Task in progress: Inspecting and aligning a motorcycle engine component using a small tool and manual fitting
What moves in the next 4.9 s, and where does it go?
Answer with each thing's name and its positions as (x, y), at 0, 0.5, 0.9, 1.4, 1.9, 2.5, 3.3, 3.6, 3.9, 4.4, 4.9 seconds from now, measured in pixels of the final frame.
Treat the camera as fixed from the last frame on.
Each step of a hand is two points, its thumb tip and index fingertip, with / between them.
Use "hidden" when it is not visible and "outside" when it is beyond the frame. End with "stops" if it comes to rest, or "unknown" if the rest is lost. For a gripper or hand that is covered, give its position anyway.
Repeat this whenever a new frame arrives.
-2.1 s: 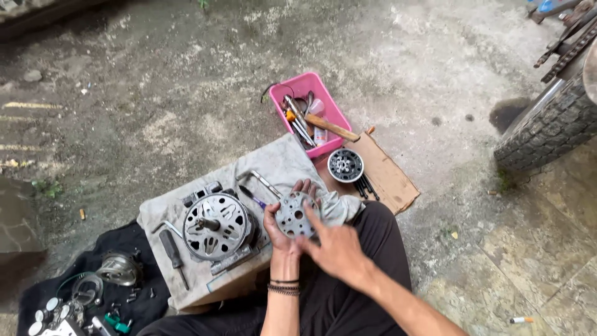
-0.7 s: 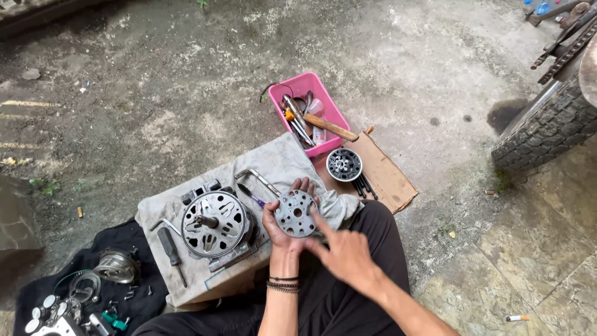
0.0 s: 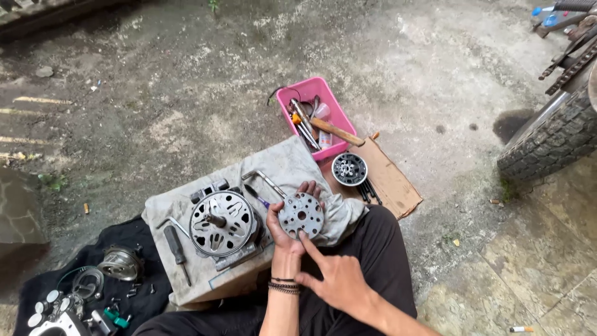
round perforated metal plate: (301, 216) (301, 215) (301, 216) (302, 215) (302, 217) (302, 216) (320, 218) (324, 217) (335, 211) (339, 225) (342, 224)
left hand: (280, 204)/(306, 181) (279, 203)/(305, 180) (281, 204)/(306, 182) (282, 205)/(307, 182) (280, 205)/(306, 183) (281, 203)/(308, 181) (308, 191)/(327, 183) (306, 194)/(319, 194) (317, 201)/(324, 199) (333, 215)/(335, 205) (346, 240)/(354, 225)
right hand: (294, 277)/(305, 233) (295, 274)/(308, 229) (308, 243)/(314, 209) (295, 239)/(299, 205) (297, 232)/(300, 201) (298, 231)/(301, 199) (324, 235)/(320, 218) (326, 243)/(327, 223) (358, 209)/(360, 202) (359, 211)/(364, 203) (365, 220)/(369, 209)

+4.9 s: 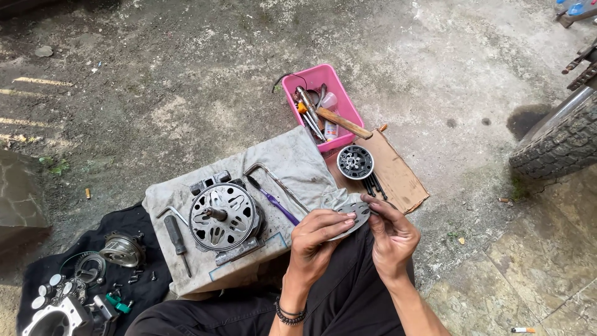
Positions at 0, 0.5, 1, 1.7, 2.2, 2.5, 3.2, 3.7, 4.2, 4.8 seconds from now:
round perforated metal plate: (343, 221) (340, 223) (337, 225) (337, 223) (334, 227) (336, 229) (332, 229) (329, 226) (328, 227) (332, 224)
left hand: (347, 238)/(356, 224) (347, 238)/(355, 223) (342, 235)/(349, 221) (338, 236)/(345, 223) (338, 235)/(336, 226) (339, 238)/(347, 219) (338, 234)/(343, 221) (332, 230)/(340, 215) (333, 231)/(337, 222) (335, 234)/(335, 208)
right hand: (368, 219)/(372, 207) (356, 228)/(358, 217) (343, 237)/(349, 223) (340, 238)/(346, 220) (353, 222)/(360, 213) (349, 225)/(350, 222) (342, 236)/(340, 229) (347, 237)/(344, 215) (346, 227)/(351, 204) (350, 223)/(353, 215)

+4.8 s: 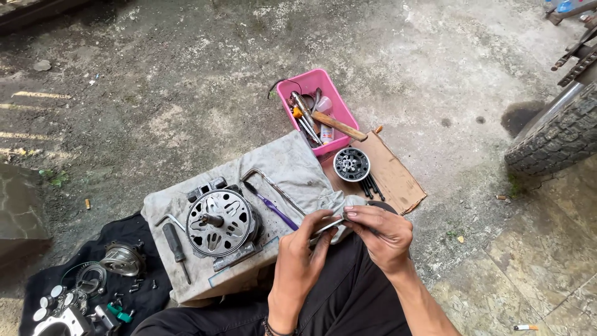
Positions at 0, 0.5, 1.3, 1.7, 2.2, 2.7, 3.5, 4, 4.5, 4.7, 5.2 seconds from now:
left hand: (332, 237)/(330, 210) (332, 238)/(339, 218) (328, 241)/(336, 219) (328, 235)/(331, 216) (325, 237)/(331, 219) (326, 235)/(330, 222) (325, 243)/(331, 216) (320, 242)/(331, 211) stops
right hand: (346, 224)/(348, 216) (349, 218)/(350, 211) (345, 222)/(344, 214) (341, 230)/(339, 220) (342, 227)/(337, 216) (345, 227)/(342, 216) (338, 224)/(334, 222) (341, 223)/(337, 215) (344, 215)/(340, 207) (338, 224)/(332, 215) (342, 213)/(338, 205)

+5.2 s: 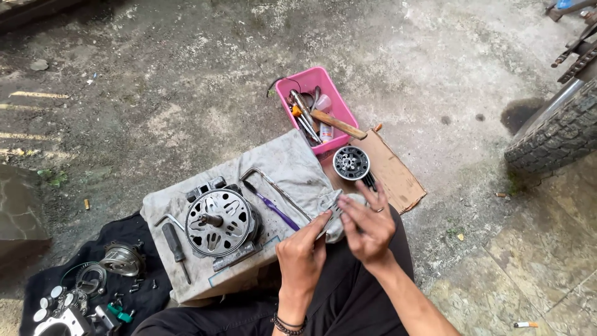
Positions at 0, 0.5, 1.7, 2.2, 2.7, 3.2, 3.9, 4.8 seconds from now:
round perforated metal plate: (322, 224) (323, 223) (322, 224) (323, 226) (316, 225) (312, 230) (308, 233) (304, 226)
left hand: (321, 237)/(329, 211) (322, 238)/(328, 214) (302, 224)/(315, 210) (311, 246)/(303, 207) (275, 222)/(316, 214) (288, 230)/(295, 203) (283, 224)/(309, 198) (289, 219)/(308, 195)
right hand: (342, 212)/(338, 203) (341, 213)/(337, 203) (340, 215)/(339, 197) (336, 219)/(334, 211) (311, 260)/(306, 215) (304, 258)/(302, 206) (298, 258)/(297, 213) (288, 269)/(288, 220)

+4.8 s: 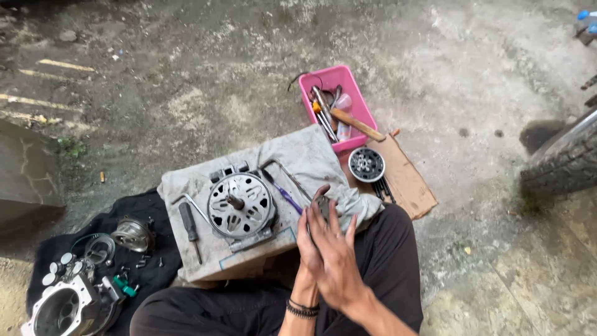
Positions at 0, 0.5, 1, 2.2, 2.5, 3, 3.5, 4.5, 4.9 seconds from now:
left hand: (306, 211)/(326, 189) (306, 214)/(327, 191) (304, 216)/(317, 186) (301, 219)/(314, 187) (295, 219)/(306, 185) (296, 219)/(310, 188) (288, 211)/(307, 189) (307, 206)/(329, 197) (301, 206)/(325, 196)
right hand: (305, 257)/(307, 211) (309, 262)/(308, 212) (307, 263)/(310, 217) (315, 241)/(322, 196) (311, 254)/(312, 205) (315, 236)/(324, 195) (333, 237)/(333, 221) (323, 275)/(316, 242) (326, 281)/(320, 252)

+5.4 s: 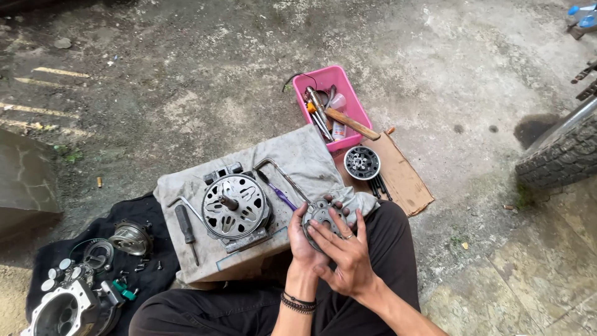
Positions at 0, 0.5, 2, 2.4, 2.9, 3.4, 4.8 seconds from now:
round perforated metal plate: (325, 225) (320, 222) (309, 221) stops
left hand: (304, 207)/(328, 199) (298, 205)/(319, 193) (284, 214)/(300, 195) (287, 218)/(301, 196) (292, 213)/(310, 197) (294, 209)/(313, 206) (296, 221)/(295, 209)
right hand: (312, 267)/(310, 230) (315, 273)/(314, 238) (309, 271)/(325, 230) (327, 249)/(327, 228) (305, 273)/(308, 238) (310, 259)/(306, 226) (338, 194)/(344, 176)

